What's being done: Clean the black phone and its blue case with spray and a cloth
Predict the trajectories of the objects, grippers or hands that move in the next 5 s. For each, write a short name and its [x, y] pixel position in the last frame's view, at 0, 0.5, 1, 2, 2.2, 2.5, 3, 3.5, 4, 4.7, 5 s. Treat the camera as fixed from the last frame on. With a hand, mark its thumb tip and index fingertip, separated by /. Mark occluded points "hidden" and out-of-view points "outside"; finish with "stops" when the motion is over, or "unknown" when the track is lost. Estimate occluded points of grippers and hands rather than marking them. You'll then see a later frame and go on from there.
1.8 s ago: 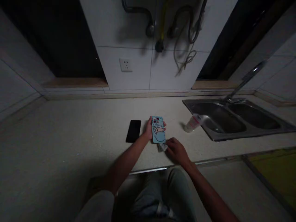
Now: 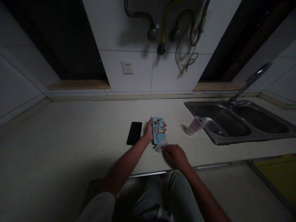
blue phone case: [159, 131] [156, 131] [162, 131] [170, 134] stops
black phone with white back: [135, 133] [135, 133] [135, 133] [140, 132] [145, 130] [147, 127] [149, 130] [145, 127] stops
small white cloth: [160, 146] [170, 136] [171, 139] [158, 139] [157, 140] [160, 141] [157, 116] [144, 135] [148, 117] [149, 130] [151, 116]
left hand: [152, 118]/[162, 120] [153, 116]/[159, 119] [158, 120]/[157, 117] [145, 134]/[139, 128] [148, 128]/[145, 124] [144, 122]/[150, 122] [138, 120]/[152, 121] [136, 121]/[148, 120] [141, 122]/[150, 122] stops
right hand: [164, 149]/[161, 149] [168, 134]/[168, 132] [167, 137]/[166, 135] [158, 140]/[156, 136] [157, 140]/[154, 139] [159, 140]/[156, 139] [156, 119]/[156, 112] [144, 147]/[139, 141] [143, 132]/[143, 120] [146, 146]/[143, 135] [144, 131]/[145, 119]

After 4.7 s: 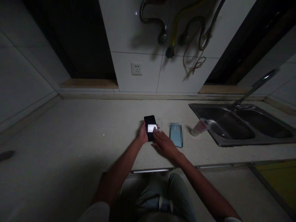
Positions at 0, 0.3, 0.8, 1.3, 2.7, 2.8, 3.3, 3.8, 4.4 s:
small white cloth: [156, 129] [158, 116] [155, 133] [151, 117] [158, 126] [159, 128] [163, 132] [163, 126] [155, 119]
left hand: [145, 121]/[155, 122] [147, 121]/[155, 121] [146, 120]/[156, 121] [147, 120]/[155, 120] [154, 122]/[156, 130] [156, 123]/[158, 131] [157, 126]/[159, 133] [150, 119]/[162, 126] [147, 120]/[159, 122]
right hand: [153, 144]/[151, 134] [151, 130]/[152, 119] [157, 143]/[149, 139] [148, 130]/[145, 122] [156, 126]/[156, 120] [156, 127]/[156, 120] [159, 124]/[159, 123] [163, 119]/[163, 118] [152, 132]/[149, 125]

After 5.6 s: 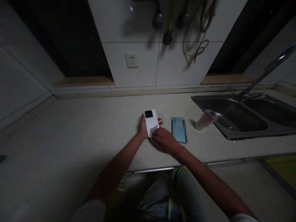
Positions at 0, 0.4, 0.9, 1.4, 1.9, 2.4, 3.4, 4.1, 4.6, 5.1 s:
blue phone case: [179, 130] [179, 130] [179, 130] [179, 130] [179, 130] [179, 130] [179, 130] [170, 130] [168, 128] [166, 137]
black phone with white back: [152, 123] [152, 124] [153, 124] [155, 127] [155, 126] [155, 125] [154, 124] [159, 126] stops
small white cloth: [153, 131] [154, 132] [164, 127] [158, 116] [156, 143] [167, 142] [190, 128] stops
left hand: [142, 114]/[159, 116] [143, 116]/[156, 115] [144, 115]/[158, 116] [149, 115]/[160, 119] [148, 115]/[160, 117] [148, 116]/[159, 116] [153, 114]/[156, 119] [155, 121]/[156, 119] [158, 121]/[156, 123] [158, 122]/[153, 118]
right hand: [152, 140]/[152, 139] [154, 137]/[152, 135] [163, 132]/[161, 133] [162, 116]/[160, 117] [160, 144]/[159, 146] [174, 140]/[175, 140] [189, 131]/[190, 126] [175, 132]/[174, 126] [169, 129]/[167, 126] [169, 129]/[168, 124]

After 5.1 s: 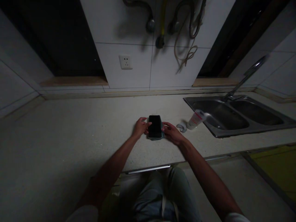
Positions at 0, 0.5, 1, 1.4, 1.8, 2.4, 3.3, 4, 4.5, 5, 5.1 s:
blue phone case: [159, 136] [154, 138] [154, 138] [156, 138] [155, 137] [154, 132] [155, 135] [155, 135] [155, 134] [155, 128] [153, 128]
black phone with white back: [154, 126] [152, 127] [152, 126] [153, 126] [153, 125] [154, 130] [155, 133] [155, 133] [154, 133] [154, 126] [153, 125]
left hand: [152, 122]/[147, 119] [147, 119]/[146, 118] [146, 115]/[147, 117] [149, 117]/[148, 119] [149, 115]/[150, 119] [150, 121]/[147, 128] [150, 124]/[146, 128] [146, 124]/[144, 129] [151, 124]/[146, 127] [154, 122]/[150, 120] [151, 119]/[149, 118]
right hand: [162, 129]/[161, 125] [157, 134]/[155, 126] [156, 133]/[155, 123] [156, 132]/[155, 122] [156, 132]/[156, 121] [159, 126]/[158, 130] [160, 127]/[161, 131] [172, 126]/[171, 130] [161, 132]/[160, 129] [159, 131]/[159, 121] [158, 130]/[157, 120]

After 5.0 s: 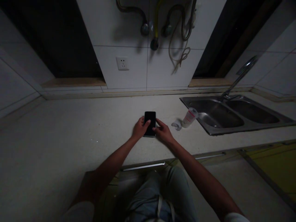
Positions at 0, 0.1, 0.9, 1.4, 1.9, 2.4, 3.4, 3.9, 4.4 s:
blue phone case: [149, 126] [148, 125] [145, 125] [143, 125] [145, 124] [146, 124] [147, 125] [150, 121] [150, 121]
black phone with white back: [149, 124] [148, 123] [145, 123] [143, 123] [145, 123] [145, 123] [145, 124] [147, 123] [148, 122]
left hand: [149, 120]/[146, 118] [146, 117]/[144, 116] [139, 114]/[150, 119] stops
right hand: [153, 128]/[154, 119] [152, 127]/[152, 118] [157, 124]/[156, 121] [156, 125]/[154, 123] [154, 125]/[151, 128] [152, 128]/[149, 127] [152, 131]/[148, 127] [154, 128]/[151, 126] [152, 130]/[150, 122]

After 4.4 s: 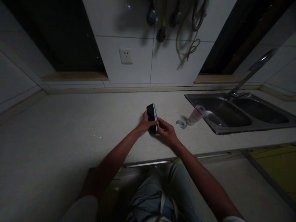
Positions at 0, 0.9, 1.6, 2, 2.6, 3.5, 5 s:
blue phone case: [155, 118] [151, 117] [147, 116] [149, 119] [148, 120] [166, 115] [156, 125]
black phone with white back: [152, 119] [150, 120] [149, 123] [153, 126] [151, 128] [141, 117] [138, 122]
left hand: [159, 123]/[150, 110] [153, 123]/[150, 115] [148, 120]/[148, 117] [150, 124]/[152, 120] [147, 126]/[153, 120] [142, 105]/[148, 113] [145, 119]/[135, 117]
right hand: [157, 128]/[155, 119] [155, 129]/[151, 119] [156, 130]/[150, 122] [159, 130]/[153, 124] [158, 131]/[153, 124] [173, 120]/[176, 114] [164, 128]/[163, 124]

